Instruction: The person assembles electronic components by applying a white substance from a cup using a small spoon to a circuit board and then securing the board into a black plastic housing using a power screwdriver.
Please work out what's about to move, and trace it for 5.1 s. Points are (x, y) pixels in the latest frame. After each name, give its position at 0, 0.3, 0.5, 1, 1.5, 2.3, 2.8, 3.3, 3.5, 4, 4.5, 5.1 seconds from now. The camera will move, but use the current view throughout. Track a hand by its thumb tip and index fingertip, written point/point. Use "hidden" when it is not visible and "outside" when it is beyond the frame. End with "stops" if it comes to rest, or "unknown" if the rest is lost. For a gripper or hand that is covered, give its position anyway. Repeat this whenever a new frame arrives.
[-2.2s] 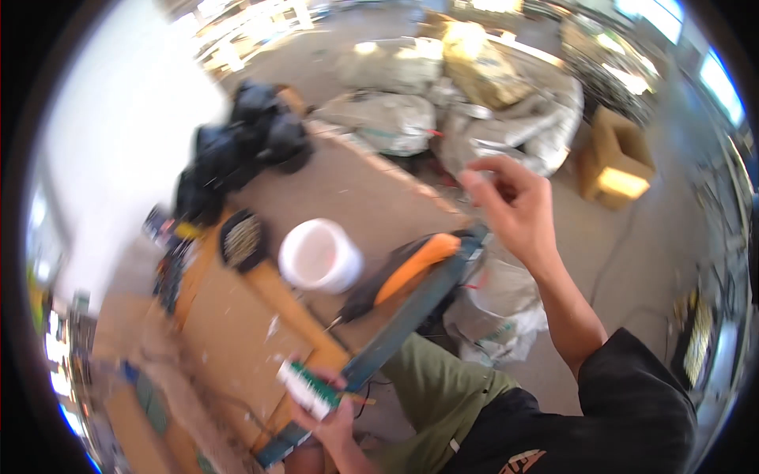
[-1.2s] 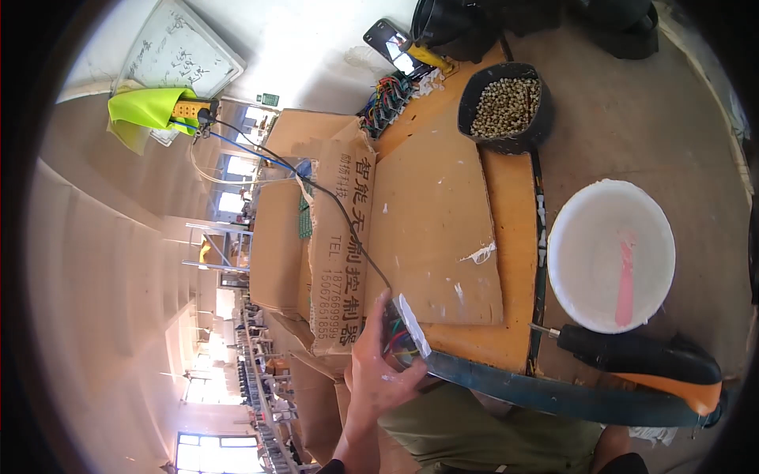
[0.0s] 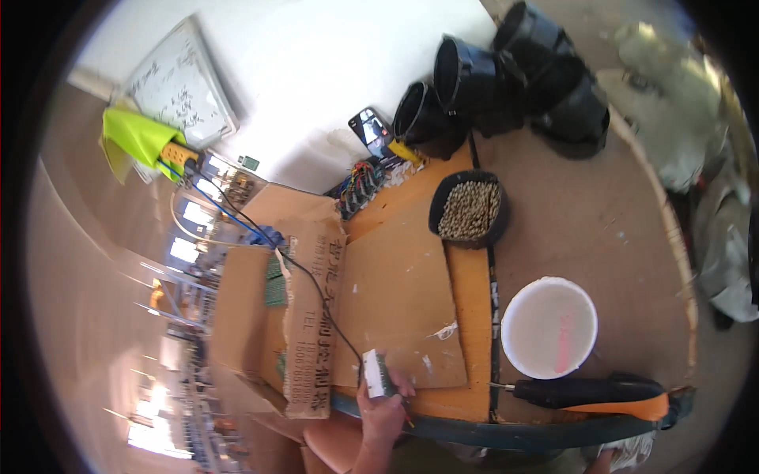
green circuit board with wires and white paste: (378, 373) (381, 371) (373, 374) (319, 405) (332, 452) (400, 418) (399, 409) (397, 401) (397, 398) (398, 401) stops
round black plastic housing: hidden hidden hidden outside (347, 416) (388, 397) (395, 399) (398, 404) (408, 402) (416, 398) (395, 404) (395, 404)
orange and black power screwdriver: (591, 396) (591, 396) (591, 396) (591, 396) (591, 396) (591, 396) (591, 396) (591, 396) (591, 396) (591, 396) (603, 398) (621, 414)
left hand: (402, 396)/(383, 352) (401, 395)/(390, 351) (394, 397)/(383, 354) (327, 425)/(330, 381) outside/(342, 430) (412, 422)/(374, 372) (415, 430)/(378, 372) (422, 436)/(378, 378) (433, 430)/(384, 380) (442, 431)/(389, 377) (420, 220)/(422, 206) (479, 184)/(481, 180)
right hand: (659, 407)/(660, 409) (678, 412)/(679, 413) (683, 432)/(681, 432) outside (369, 471)/(374, 455) (431, 436)/(435, 430) (413, 426)/(404, 423) (410, 412)/(410, 406) (417, 405)/(418, 400) (394, 400)/(377, 384) (553, 383)/(587, 361) (587, 423)/(598, 412)

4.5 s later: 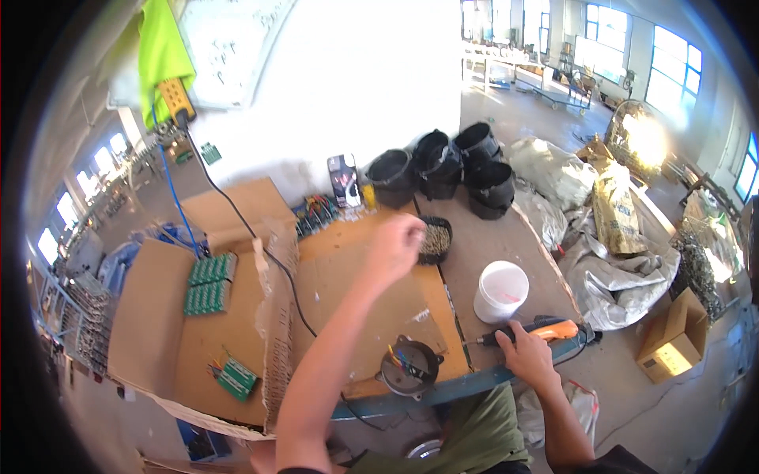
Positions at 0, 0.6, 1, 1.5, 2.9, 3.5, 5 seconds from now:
green circuit board with wires and white paste: (412, 367) (412, 367) (412, 367) (412, 367) (412, 367) (412, 367) (428, 362)
orange and black power screwdriver: (536, 333) (552, 332) (645, 331) (669, 347) (549, 394) (550, 404) (517, 352)
left hand: (415, 237)/(415, 229) (422, 232)/(423, 230) (404, 215)/(407, 214) (314, 363)/(324, 354) (411, 411)/(422, 408) (401, 403)/(418, 395) (432, 394)/(407, 360)
right hand: (502, 336)/(513, 327) (533, 351)/(536, 346) (646, 351)/(655, 331) (668, 336)/(662, 310) (551, 399)/(554, 343) (547, 414)/(564, 361) (454, 357)/(474, 332)

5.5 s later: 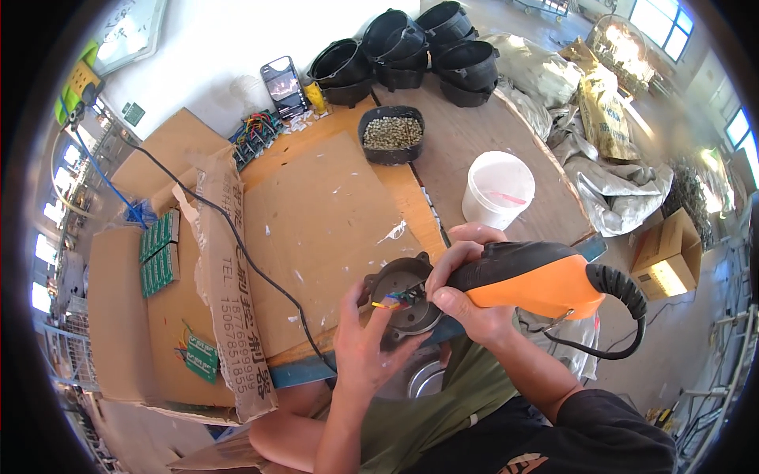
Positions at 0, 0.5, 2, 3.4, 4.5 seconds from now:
orange and black power screwdriver: (522, 280) (501, 303) (647, 292) (566, 386) (536, 343)
left hand: (421, 332)/(395, 300) (415, 333)/(390, 302) (390, 121)/(388, 119) (361, 376)/(381, 364) (425, 330)/(358, 281)
right hand: (433, 286)/(457, 232) (413, 293)/(430, 252) (606, 309)/(617, 262) (526, 404)/(543, 358) (451, 331)/(482, 301)

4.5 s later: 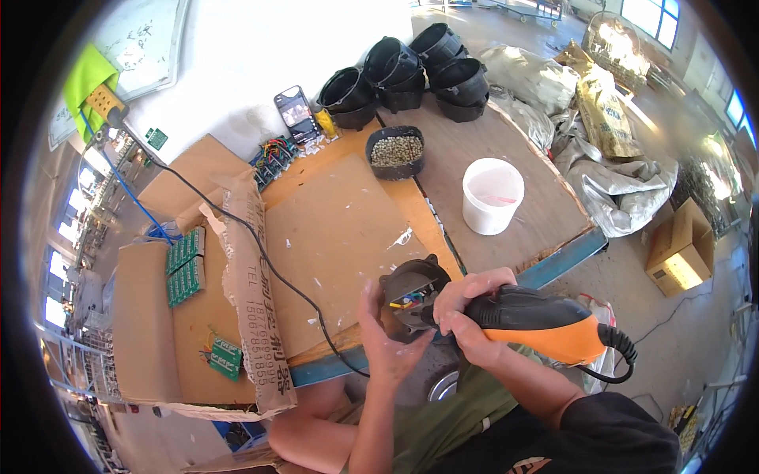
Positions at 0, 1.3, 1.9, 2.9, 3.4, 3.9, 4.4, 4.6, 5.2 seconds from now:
round black plastic housing: (415, 296) (434, 283) (415, 313) (419, 292) stops
orange and black power screwdriver: (528, 322) (499, 272) (459, 266) (523, 257) (518, 245) (516, 255) (523, 254) (535, 253) (489, 257)
left hand: (433, 328)/(369, 284) (456, 299)/(398, 265) (445, 303)/(399, 264) (446, 311)/(384, 271) stops
right hand: (448, 315)/(474, 287) (435, 274)/(445, 245) (405, 297)/(403, 261) (450, 277)/(458, 239) (448, 269)/(456, 234) (445, 274)/(451, 240) (454, 278)/(462, 240) (459, 277)/(467, 238) (433, 289)/(428, 254)

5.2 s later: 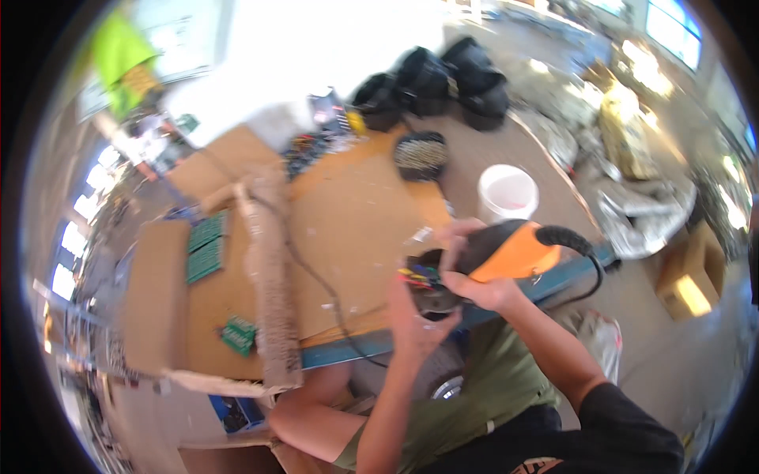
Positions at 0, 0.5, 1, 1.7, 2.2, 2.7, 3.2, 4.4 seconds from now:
round black plastic housing: (432, 284) outside hidden hidden hidden hidden hidden hidden
orange and black power screwdriver: (504, 252) (571, 254) (530, 249) (535, 254) stops
green circuit board with colored wires: (238, 335) (238, 335) (240, 330) (380, 362) (393, 354) (431, 321) (436, 327) (457, 314)
green circuit board with colored wires: hidden hidden hidden (371, 352) (374, 357) (216, 320) (240, 335) (240, 335)
left hand: (454, 305)/(405, 263) outside (245, 338)/(221, 323) (376, 387)/(336, 345) (385, 357)/(375, 341) (219, 316)/(201, 310) (413, 308)/(409, 304) (445, 344)/(450, 336)
right hand: (450, 280)/(449, 247) (582, 234)/(551, 243) (535, 230)/(512, 245) (375, 347)/(371, 329) (393, 356)/(404, 329) (434, 282)/(418, 317) (433, 305)/(416, 317) (467, 281)/(441, 302)

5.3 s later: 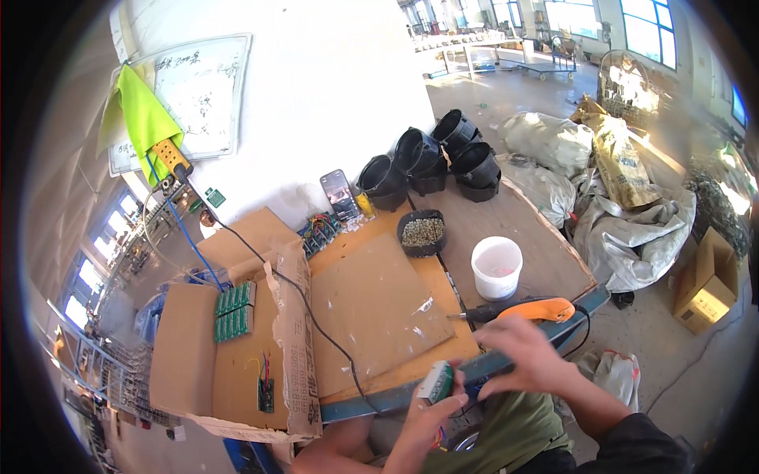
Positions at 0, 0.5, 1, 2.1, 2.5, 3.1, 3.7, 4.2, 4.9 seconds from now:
small pink spoon: hidden (507, 268) (514, 264) (521, 277) (524, 283) (546, 265) (545, 294) (547, 296) (529, 287)
green circuit board with colored wires: (435, 383) (454, 298) (490, 289) (504, 312) (501, 313) (510, 315) stops
left hand: (465, 393)/(460, 368) (493, 308)/(462, 277) (517, 286)/(490, 249) (522, 297)/(502, 282) (521, 299)/(501, 283) (526, 299)/(509, 284) (512, 295)/(511, 287) (507, 297)/(507, 283) (526, 299)/(511, 283)
right hand: (485, 384)/(480, 339) (535, 279)/(540, 266) (521, 279)/(527, 267) (547, 289)/(545, 281) (543, 276)/(543, 278) (563, 280)/(559, 271) (562, 299)/(557, 295) (566, 307)/(564, 301) (552, 292)/(541, 294)

